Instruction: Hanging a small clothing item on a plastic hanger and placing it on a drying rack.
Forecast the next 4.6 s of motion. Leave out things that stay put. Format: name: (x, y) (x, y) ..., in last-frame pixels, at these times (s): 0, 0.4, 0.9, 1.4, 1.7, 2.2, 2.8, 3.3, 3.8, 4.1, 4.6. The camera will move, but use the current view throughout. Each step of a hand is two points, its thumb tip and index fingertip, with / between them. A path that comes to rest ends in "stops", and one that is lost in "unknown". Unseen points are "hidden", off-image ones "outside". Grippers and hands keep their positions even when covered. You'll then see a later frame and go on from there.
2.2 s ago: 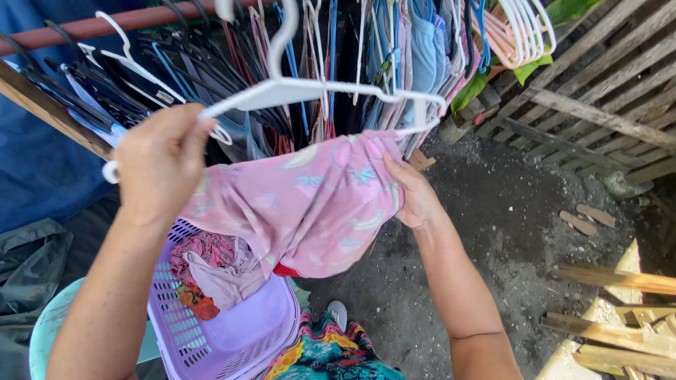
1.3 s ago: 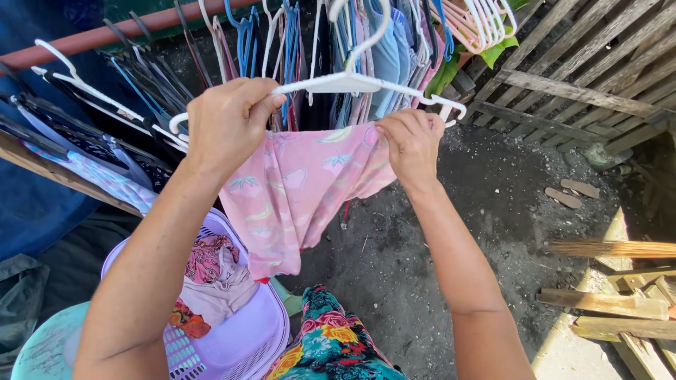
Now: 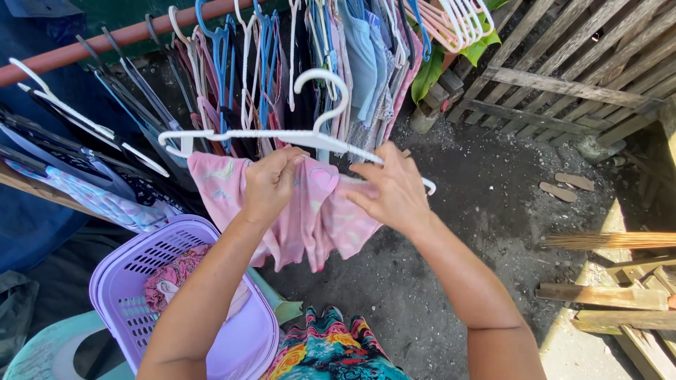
white plastic hanger: (315, 139) (335, 146) (301, 170) (357, 138) (370, 134) (340, 185) (340, 179) (334, 184) (345, 173) (343, 151) (335, 137)
pink printed shorts: (301, 211) (303, 202) (289, 222) (323, 218) (325, 205) (330, 235) (336, 230) (327, 234) (339, 225) (340, 211) (323, 209)
left hand: (299, 156)/(306, 159) (259, 139)/(264, 142) (345, 196)/(349, 194) (258, 193)/(216, 178) (261, 194)/(271, 188) (312, 193)/(317, 188) (299, 213)/(309, 214) (287, 203)/(278, 202) (308, 188)/(305, 165) (313, 158)/(313, 161) (303, 145)/(304, 152)
right hand: (347, 189)/(354, 173) (378, 186)/(381, 184) (353, 200)/(355, 196) (406, 163)/(390, 148) (419, 162)/(404, 146) (386, 201)/(372, 191) (390, 198)/(374, 185) (387, 201)/(369, 189) (397, 182)/(386, 173) (417, 180)/(418, 175) (410, 173)/(418, 170)

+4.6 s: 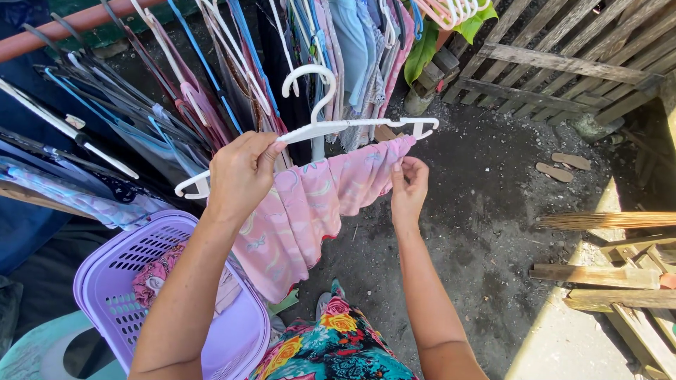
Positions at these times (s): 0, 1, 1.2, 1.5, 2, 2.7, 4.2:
white plastic hanger: (315, 130) (311, 144) (300, 142) (317, 143) (333, 138) (323, 172) (464, 122)
pink printed shorts: (306, 206) (311, 208) (311, 203) (307, 199) (319, 202) (306, 222) (444, 140)
bunch of pastel garments on hangers: (351, 58) (351, 58) (351, 58) (351, 58) (351, 58) (351, 58) (352, 32)
left hand: (279, 140)/(281, 146) (280, 153)/(282, 155) (268, 152)/(270, 153) (284, 149)/(287, 152) (298, 143)/(300, 143) (291, 168)/(298, 166) outside
right hand: (399, 164)/(407, 160) (325, 175)/(319, 168) (372, 148)/(379, 147) (380, 160)/(383, 155) (355, 168)/(346, 167) (374, 186)/(365, 187) (515, 153)/(504, 149)

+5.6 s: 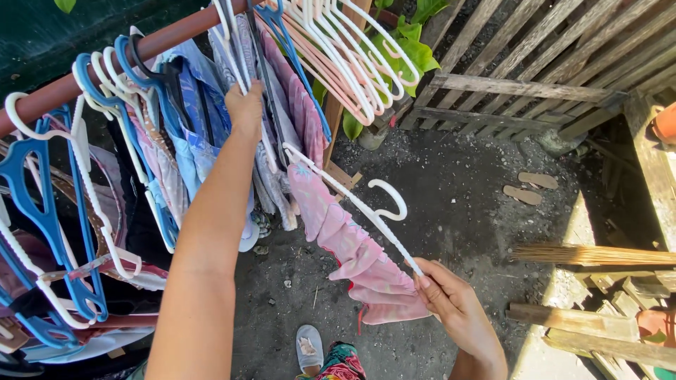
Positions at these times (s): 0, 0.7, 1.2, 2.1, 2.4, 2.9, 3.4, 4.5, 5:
white plastic hanger: (373, 217) (352, 184) (325, 174) (282, 121) (349, 175) (343, 200) (339, 201) (300, 119) (269, 55)
pink printed shorts: (354, 253) (318, 228) (326, 206) (300, 206) (346, 237) (321, 242) (312, 243) (312, 194) (281, 126)
bunch of pastel garments on hangers: (217, 137) (198, 172) (196, 160) (184, 159) (186, 147) (186, 147) (186, 147) (186, 147) (202, 153)
gray garment on dark hanger: hidden (234, 96) (234, 96) (234, 96) (234, 96) (234, 96) (234, 96) (328, 110) (306, 94)
left hand: (257, 81)/(256, 79) (209, 112)/(215, 120) (205, 119)/(205, 110) (261, 134)/(258, 133) (301, 176)/(300, 180) (274, 146)/(266, 144) (273, 141)/(260, 142) (284, 50)/(302, 45) (231, 127)/(233, 108)
right hand: (422, 281)/(405, 263) (393, 256)/(380, 235) (365, 246)/(355, 222) (341, 195)/(324, 172) (411, 251)/(397, 224) (408, 276)/(393, 249) (393, 277)/(378, 247) (334, 169)/(322, 158) (297, 99)/(280, 97)

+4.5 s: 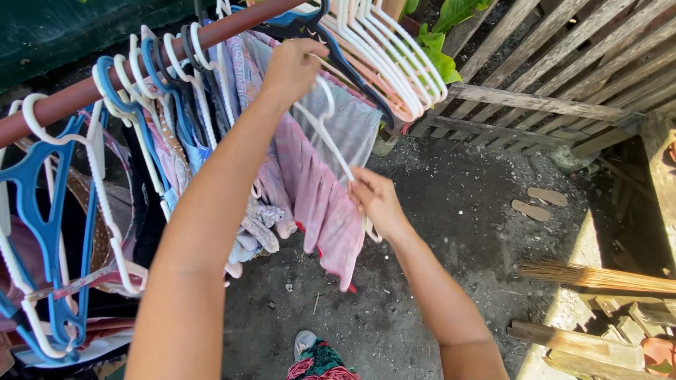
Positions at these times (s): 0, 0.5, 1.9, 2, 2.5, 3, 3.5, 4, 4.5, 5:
white plastic hanger: (322, 132) (294, 64) (274, 72) stops
pink printed shorts: (325, 206) (296, 136) (299, 162) stops
white and pale pink hanger: hidden hidden (382, 21) (382, 21) (452, 93) (277, 223) outside outside outside outside
bunch of pastel garments on hangers: (201, 137) (218, 161) (222, 153) (221, 153) (219, 158) (206, 193) stops
gray garment on dark hanger: (349, 121) (328, 109) stops
left hand: (309, 59)/(328, 55) (249, 135)/(252, 115) (272, 163)/(268, 143) (277, 160)/(270, 137) (279, 174)/(272, 144) (168, 268)/(154, 233) outside outside outside outside
right hand: (353, 184)/(341, 172) (319, 110)/(302, 107) (388, 85)/(391, 77) (392, 85)/(394, 76) (493, 167)/(508, 169) (368, 318)/(363, 312) outside outside outside outside

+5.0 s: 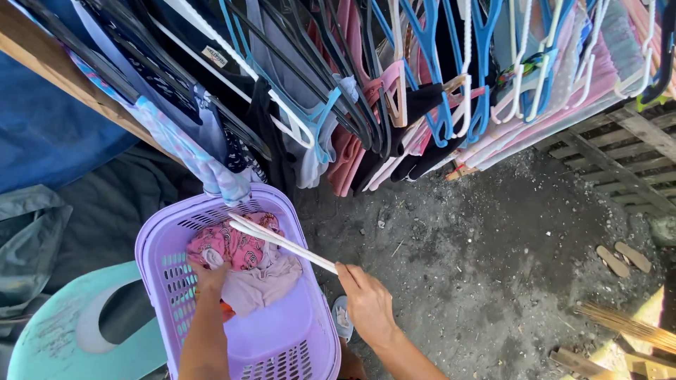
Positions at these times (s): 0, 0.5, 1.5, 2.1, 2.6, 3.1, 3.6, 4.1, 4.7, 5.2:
white and pale pink hanger: (296, 250) (278, 253) (236, 241) (248, 268) stops
pink floral garment with pale lining: (261, 224) (261, 224) (274, 300) (289, 362) outside outside outside outside outside outside
bright pink paisley garment: (227, 247) (299, 345) (284, 347) outside stops
pale lilac garment: (262, 283) (259, 363) outside stops
orange patterned garment: (224, 309) (245, 304) (232, 309) stops
left hand: (230, 262)/(186, 260) (282, 344)/(290, 316) (276, 333)/(262, 299) (276, 342)/(271, 351) (265, 327)/(275, 315) (319, 373)/(286, 301) (276, 340)/(276, 327) (261, 338)/(257, 322) outside/(295, 362) (284, 362)/(278, 327)
right hand: (356, 288)/(339, 264) (342, 265)/(310, 254) (271, 237)/(263, 223) (297, 333)/(291, 313) (325, 321)/(320, 320) (321, 339)/(322, 346) outside/(293, 334) (322, 331)/(312, 333) (309, 347)/(307, 351) (296, 338)/(294, 340)

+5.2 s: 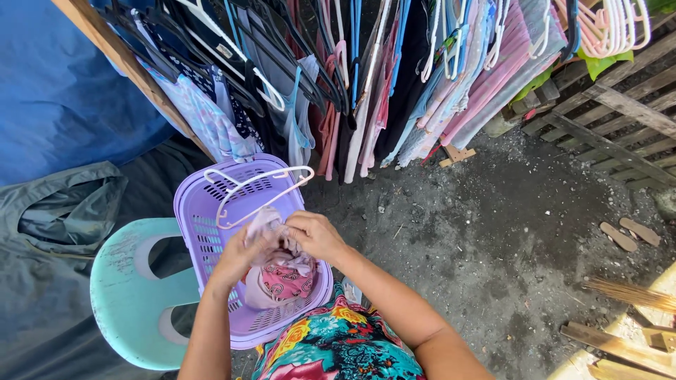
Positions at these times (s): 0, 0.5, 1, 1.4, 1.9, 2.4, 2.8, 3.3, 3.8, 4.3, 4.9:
pink floral garment with pale lining: (275, 234) (275, 234) (273, 225) (280, 226) (262, 217) (277, 230) (271, 224) (268, 223) (268, 224) (262, 233) (249, 218)
left hand: (275, 239)/(272, 224) (283, 239)/(278, 225) (254, 194)/(260, 192) (269, 228)/(267, 225) (259, 196)/(260, 184) (266, 216)/(267, 210) (269, 211)/(270, 208) (273, 216)/(271, 211) (252, 221)/(253, 221) (248, 215)/(252, 207) (243, 207)/(247, 208)
right hand: (285, 230)/(284, 232) (283, 242)/(280, 239) (276, 227)/(280, 206) (275, 182)/(276, 187) (265, 205)/(275, 201) (272, 198)/(273, 207) (271, 206)/(282, 207) (267, 232)/(277, 215) (271, 205)/(278, 206) (288, 220)/(277, 217) (260, 223)/(261, 218)

